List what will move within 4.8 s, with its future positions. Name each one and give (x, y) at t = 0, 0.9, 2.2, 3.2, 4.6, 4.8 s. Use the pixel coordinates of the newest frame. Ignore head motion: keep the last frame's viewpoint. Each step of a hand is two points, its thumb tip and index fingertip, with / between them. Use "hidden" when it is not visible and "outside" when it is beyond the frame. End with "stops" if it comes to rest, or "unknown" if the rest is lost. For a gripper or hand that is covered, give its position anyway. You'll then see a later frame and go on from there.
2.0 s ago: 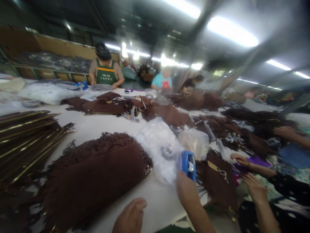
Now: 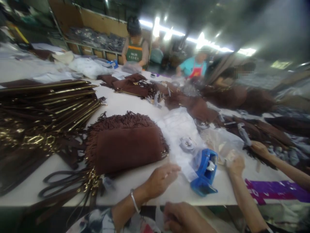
clear plastic sleeve: hidden (90, 215) outside outside outside outside
brown wrist strap with gold clasp: hidden (75, 212) (75, 212) outside (62, 214) (56, 219)
left hand: (175, 173)/(180, 173) outside/(90, 228) outside outside outside outside
right hand: (196, 161)/(195, 169) (103, 204)/(109, 207) (61, 231)/outside (41, 231)/(51, 226) (49, 228)/(56, 223) (60, 208)/(69, 202)

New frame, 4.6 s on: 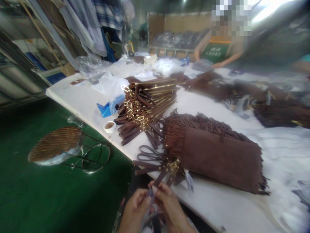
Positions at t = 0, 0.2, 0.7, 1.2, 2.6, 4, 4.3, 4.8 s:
clear plastic sleeve: (149, 206) (148, 197) (149, 192) (166, 185) (176, 178) (175, 183) (173, 186) (174, 186)
brown wrist strap with gold clasp: (158, 183) (156, 184) (157, 181) (166, 186) (174, 187) (173, 190) (170, 195) (172, 195)
left hand: (151, 194)/(151, 195) (148, 192)/(147, 198) (148, 184)/(150, 191) (166, 175)/(169, 175) (174, 163)/(176, 170) (185, 164)/(180, 166) (182, 158)/(180, 162) (180, 170)/(176, 173)
right hand: (154, 188)/(152, 185) (161, 179)/(159, 176) (173, 169)/(166, 171) (178, 171)/(169, 170) (190, 174)/(180, 160) unknown

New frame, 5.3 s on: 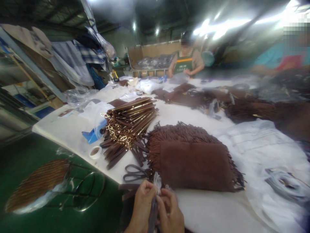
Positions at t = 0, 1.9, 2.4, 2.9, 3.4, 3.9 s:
clear plastic sleeve: (155, 201) hidden hidden (153, 207) stops
piece of clear tape: hidden hidden outside (169, 194) (157, 185) hidden
right hand: (160, 198)/(161, 194) outside outside (171, 204)/(169, 211) (165, 197)/(156, 197) (163, 199)/(152, 194)

